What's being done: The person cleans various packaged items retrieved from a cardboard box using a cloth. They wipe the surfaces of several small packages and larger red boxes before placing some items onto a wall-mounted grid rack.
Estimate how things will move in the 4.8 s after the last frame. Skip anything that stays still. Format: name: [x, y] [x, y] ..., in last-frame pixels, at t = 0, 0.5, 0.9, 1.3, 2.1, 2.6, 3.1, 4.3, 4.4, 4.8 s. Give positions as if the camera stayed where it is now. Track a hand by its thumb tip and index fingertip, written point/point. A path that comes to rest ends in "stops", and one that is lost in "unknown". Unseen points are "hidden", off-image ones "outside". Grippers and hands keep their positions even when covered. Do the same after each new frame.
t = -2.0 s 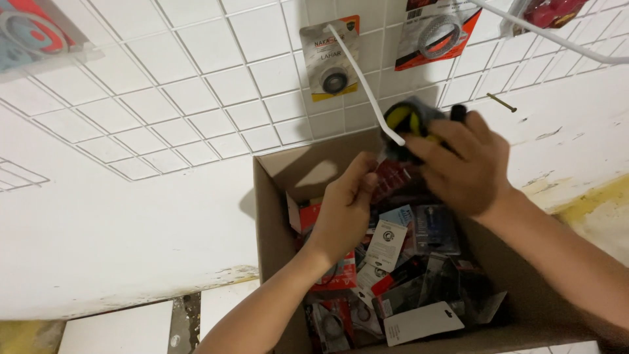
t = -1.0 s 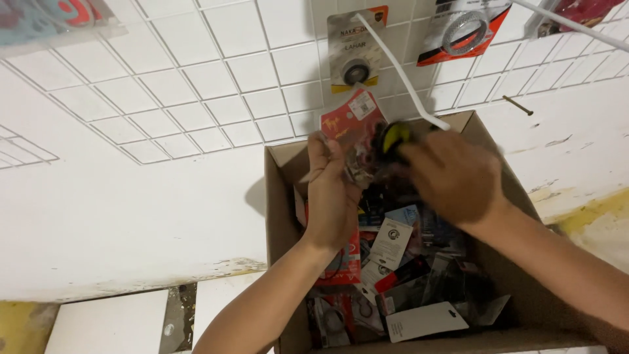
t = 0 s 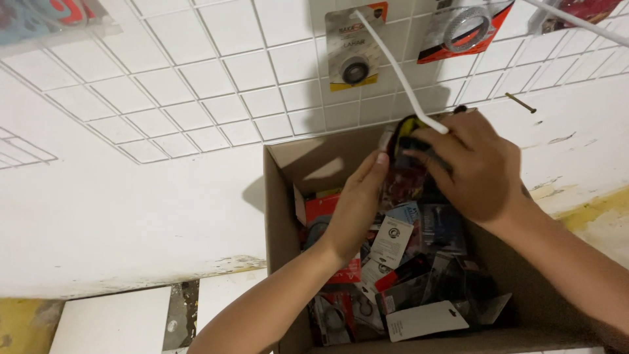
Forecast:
grey and yellow cloth: [413, 141] [402, 147] [400, 144] [400, 144] [417, 125] [419, 124] [418, 126] [415, 124] [428, 114] [434, 116]
small red blister pack of rollers: [401, 175] [390, 166] [393, 181] [392, 181] [390, 163] [395, 165] [406, 179] [404, 176] [401, 169] [403, 170]
left hand: [382, 157]/[405, 151] [370, 149]/[393, 135] [383, 144]/[385, 134] [380, 142]/[379, 135] [362, 144]/[375, 131] [375, 151]/[391, 137] [388, 168]/[403, 157] [386, 163]/[400, 155] [378, 158]/[396, 154] [382, 161]/[394, 147]
right hand: [421, 149]/[418, 131] [416, 161]/[398, 158] [413, 153]/[402, 148] [404, 154]/[397, 155] [420, 132]/[408, 135] [423, 141]/[418, 136] [423, 154]/[416, 134] [426, 154]/[414, 132] [441, 139]/[429, 124] [445, 132]/[436, 127]

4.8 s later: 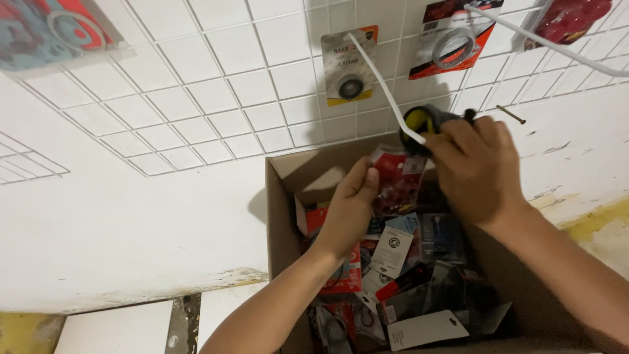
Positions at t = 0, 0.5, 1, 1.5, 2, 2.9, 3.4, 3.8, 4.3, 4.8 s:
grey and yellow cloth: [426, 128] [425, 133] [418, 139] [421, 136] [449, 118] [450, 127] [443, 131] [445, 172] [430, 138] [431, 137]
small red blister pack of rollers: [397, 180] [400, 184] [406, 193] [405, 187] [392, 172] [395, 172] [390, 171] [390, 181] [397, 183] [401, 180]
left hand: [376, 171]/[389, 158] [377, 177]/[372, 161] [389, 178]/[390, 163] [387, 177]/[396, 172] [356, 161]/[352, 141] [365, 166]/[366, 144] [367, 160]/[351, 138] [402, 166]/[392, 156] [401, 172]/[383, 171] [398, 178]/[383, 174]
right hand: [437, 143]/[428, 139] [437, 154]/[426, 144] [431, 152]/[412, 149] [430, 168]/[421, 145] [446, 145]/[456, 123] [453, 141]/[460, 120] [435, 132]/[447, 122] [434, 139]/[424, 144] [426, 161]/[430, 144] [438, 169]/[433, 147]

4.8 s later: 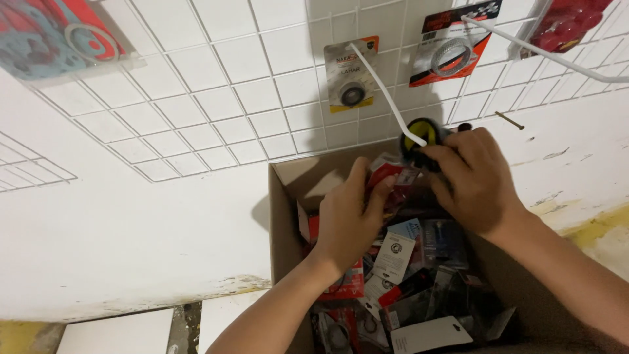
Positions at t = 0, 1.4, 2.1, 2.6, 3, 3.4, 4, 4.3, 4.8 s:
grey and yellow cloth: [425, 142] [448, 135] [394, 164] [388, 179] [390, 184] [383, 189] [426, 141] [399, 166] [392, 160]
small red blister pack of rollers: [395, 183] [393, 181] [381, 186] [350, 154] [359, 157] [369, 155] [374, 177] [370, 188] [381, 195]
left hand: [393, 182]/[378, 178] [366, 165]/[384, 161] [355, 159]/[378, 156] [314, 151]/[337, 137] [323, 140]/[317, 140] [338, 141]/[330, 138] [336, 144]/[336, 141] [356, 157]/[361, 155] [373, 171]/[378, 148]
right hand: [433, 173]/[427, 151] [451, 158]/[455, 138] [410, 183]/[387, 173] [402, 196]/[387, 191] [394, 190]/[385, 198] [389, 207]/[376, 205] [430, 140]/[430, 114] [384, 183]/[405, 141] [399, 167]/[377, 158]

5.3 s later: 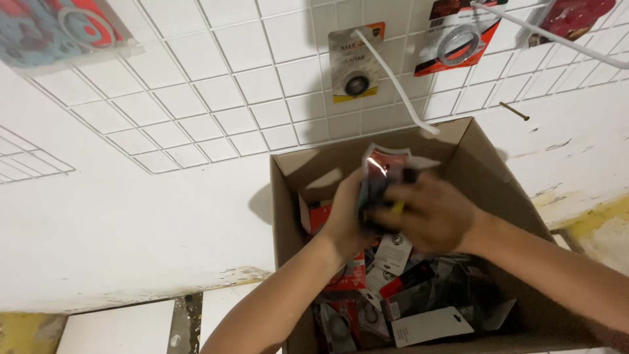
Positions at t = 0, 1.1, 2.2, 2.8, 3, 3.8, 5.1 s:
grey and yellow cloth: [385, 202] [404, 265] stops
small red blister pack of rollers: [384, 177] [371, 175] outside outside outside outside outside
left hand: [378, 161]/[389, 178] [352, 167]/[349, 156] outside outside outside outside outside
right hand: [407, 219]/[378, 215] [387, 171]/[376, 166] outside outside outside outside outside

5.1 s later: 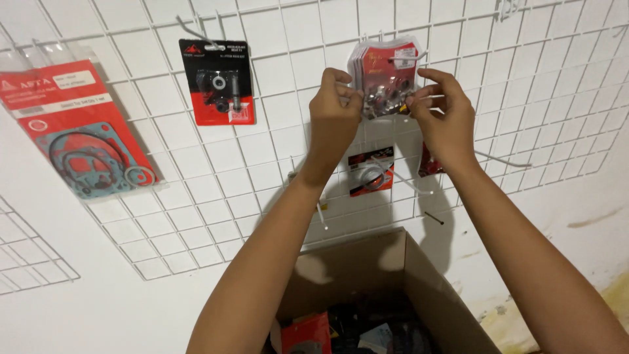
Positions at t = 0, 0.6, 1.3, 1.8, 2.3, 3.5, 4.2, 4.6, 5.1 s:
grey and yellow cloth: outside outside outside outside [361, 336] [345, 267] [320, 285] [312, 301] [338, 249]
small red blister pack of rollers: [389, 78] [371, 131] hidden hidden hidden hidden hidden hidden hidden
large red gasket pack: [305, 337] [305, 337] [305, 337] outside outside outside outside [286, 348] [318, 323]
left hand: [356, 91]/[348, 81] [379, 236]/[381, 229] [342, 332]/[346, 334] [337, 351]/[344, 347] [345, 333]/[353, 330] [304, 272]/[347, 279] [288, 277]/[335, 270] [289, 271]/[330, 265] [306, 253]/[344, 248]
right hand: [411, 102]/[421, 73] [454, 185]/[467, 182] outside/[344, 351] outside [375, 352]/[354, 306] [352, 285]/[352, 242] [330, 301]/[312, 281] [321, 322]/[304, 295] [341, 263]/[342, 236]

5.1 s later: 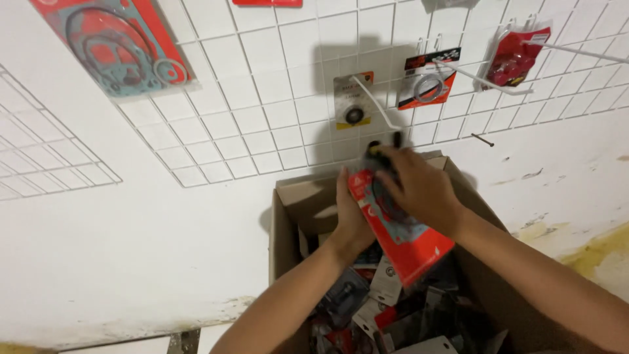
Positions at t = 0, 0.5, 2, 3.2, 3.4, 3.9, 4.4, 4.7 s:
grey and yellow cloth: [381, 159] [396, 156] [382, 177] [368, 201] [382, 185] [375, 191] [383, 179] [384, 178]
large red gasket pack: [401, 216] [400, 226] [393, 196] [360, 170] [352, 171] [373, 176] [384, 186] [387, 186]
left hand: [343, 163]/[380, 162] [347, 165]/[393, 172] [354, 166]/[393, 172] [342, 164]/[360, 156] [334, 168]/[347, 161] [346, 157]/[378, 159] [355, 163]/[389, 168] [355, 162]/[389, 164]
right hand: [379, 176]/[383, 148] [394, 176]/[399, 145] [375, 201]/[380, 175] [369, 224]/[372, 203] [375, 213]/[383, 188] [375, 222]/[377, 189] [382, 204]/[388, 182] [388, 201]/[389, 187]

